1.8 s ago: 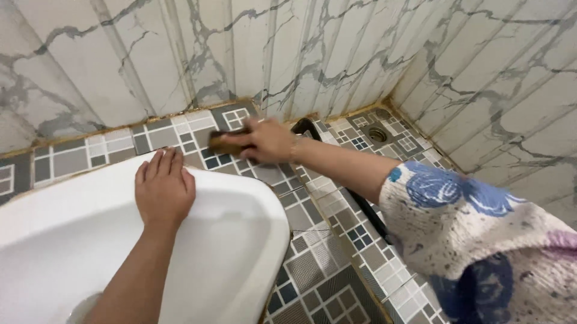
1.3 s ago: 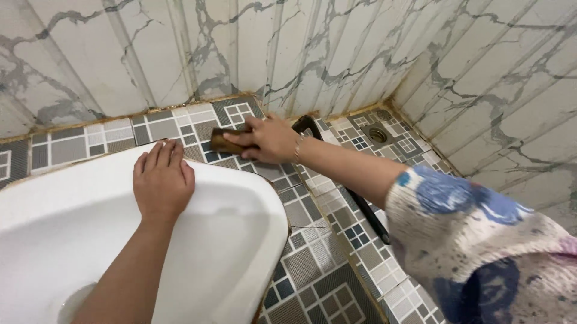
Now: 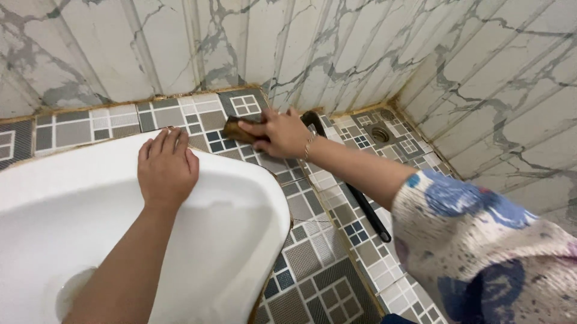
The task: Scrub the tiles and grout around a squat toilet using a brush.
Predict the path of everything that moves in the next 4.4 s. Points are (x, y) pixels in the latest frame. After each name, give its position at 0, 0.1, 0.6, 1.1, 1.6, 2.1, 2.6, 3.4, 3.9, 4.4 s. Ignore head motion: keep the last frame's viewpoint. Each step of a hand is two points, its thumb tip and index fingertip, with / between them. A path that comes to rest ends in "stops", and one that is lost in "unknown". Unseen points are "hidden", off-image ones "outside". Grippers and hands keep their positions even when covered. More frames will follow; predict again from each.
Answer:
wooden hand scrub brush: (243, 131) (242, 117) (238, 132) (228, 129) (224, 123) (223, 111) (227, 101) (216, 132) (212, 138) (213, 127)
right hand: (256, 152)/(239, 129) (253, 136)/(239, 114) (250, 154)/(235, 131) (237, 146)/(226, 120) (233, 141)/(224, 117) (232, 129)/(223, 104) (233, 119)/(227, 94) (226, 151)/(210, 128) (224, 157)/(208, 133) (225, 144)/(215, 120)

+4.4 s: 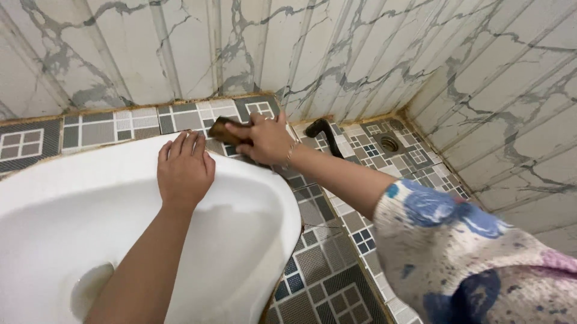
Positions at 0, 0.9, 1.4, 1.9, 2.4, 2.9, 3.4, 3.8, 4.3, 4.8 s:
wooden hand scrub brush: (229, 132) (250, 106) (257, 118) (262, 153) (277, 155) (247, 146) (241, 124) (270, 130) (256, 118) (248, 113)
left hand: (204, 153)/(200, 137) (204, 155)/(199, 138) (206, 153)/(202, 136) (231, 184)/(209, 140) (233, 181)/(210, 140) (237, 182)/(213, 139) (233, 182)/(209, 138) (231, 183)/(208, 139) (230, 181)/(207, 137) (230, 186)/(210, 141)
right hand: (240, 149)/(231, 126) (255, 123)/(251, 104) (258, 137)/(252, 114) (272, 173)/(260, 151) (286, 175)/(272, 154) (258, 163)/(247, 141) (247, 141)/(240, 120) (279, 147)/(271, 125) (262, 133)/(256, 112) (252, 128)/(244, 107)

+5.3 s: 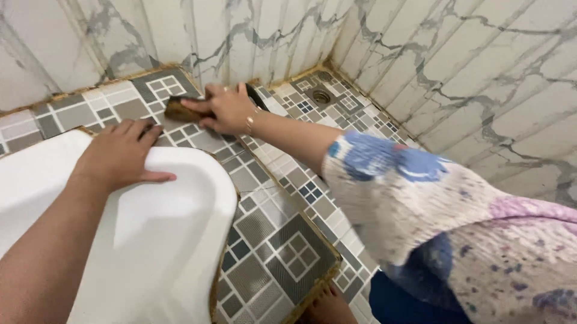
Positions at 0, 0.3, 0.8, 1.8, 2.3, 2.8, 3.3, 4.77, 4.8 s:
wooden hand scrub brush: (186, 110) (198, 123) (194, 89) (199, 117) (201, 127) (175, 108) (144, 85) (196, 137) (199, 141)
left hand: (175, 181)/(156, 129) (180, 180)/(157, 128) (182, 179)/(156, 128) (185, 182)/(160, 131) (181, 183)/(156, 132) (177, 186)/(152, 143) (181, 186)/(158, 144) (192, 191)/(145, 143) (192, 191)/(145, 142)
right hand: (200, 128)/(182, 106) (211, 141)/(195, 116) (199, 104)/(194, 82) (212, 135)/(194, 112) (210, 150)/(195, 125) (190, 126)/(169, 105) (152, 98)/(137, 76) (211, 151)/(193, 128) (213, 160)/(195, 137)

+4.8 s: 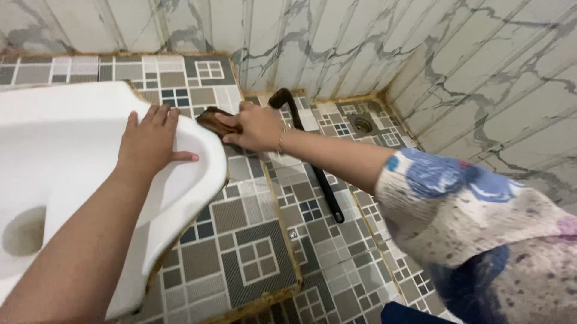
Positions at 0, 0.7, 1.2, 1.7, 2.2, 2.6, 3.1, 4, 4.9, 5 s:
wooden hand scrub brush: (218, 122) (219, 119) (208, 66) (226, 118) (245, 168) (234, 143) (236, 146) (241, 163) (237, 166) (239, 154)
right hand: (224, 144)/(217, 118) (228, 136)/(217, 114) (214, 81)/(210, 60) (231, 136)/(224, 110) (248, 190)/(239, 163) (233, 163)/(231, 135) (238, 167)/(233, 139) (249, 182)/(237, 157) (233, 187)/(235, 152) (234, 177)/(235, 144)

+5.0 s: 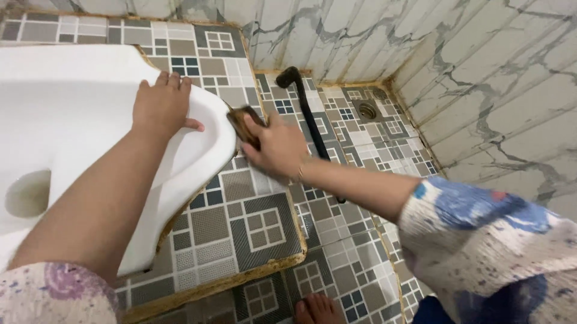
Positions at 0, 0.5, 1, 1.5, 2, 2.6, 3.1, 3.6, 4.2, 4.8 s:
wooden hand scrub brush: (247, 127) (248, 131) (246, 124) (234, 102) (248, 126) (221, 180) (221, 197) (230, 191) (241, 124) (214, 82)
right hand: (242, 150)/(243, 117) (243, 157)/(244, 123) (242, 143)/(239, 112) (234, 124)/(234, 94) (259, 148)/(244, 120) (247, 178)/(220, 192) (243, 208)/(216, 207) (247, 211)/(224, 197) (248, 146)/(232, 123) (217, 103)/(210, 78)

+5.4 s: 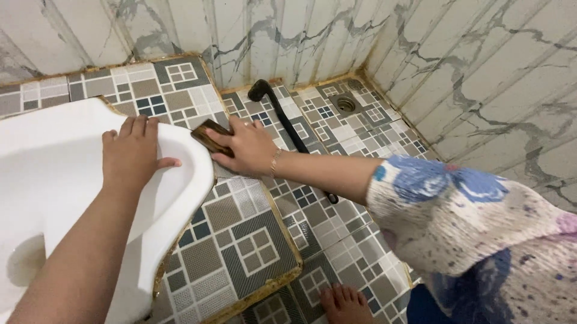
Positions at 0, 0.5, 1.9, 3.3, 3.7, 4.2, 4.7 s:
wooden hand scrub brush: (214, 139) (195, 126) (185, 117) (216, 232) (215, 221) (213, 222) (223, 215)
left hand: (180, 168)/(151, 120) (180, 170)/(149, 128) (159, 148)/(156, 122) (158, 153)/(162, 120) stops
right hand: (215, 161)/(207, 134) (200, 148)/(189, 120) (197, 135)/(180, 112) (240, 236)/(209, 231) (238, 231)/(211, 231) (237, 232)/(210, 233) (248, 222)/(221, 223)

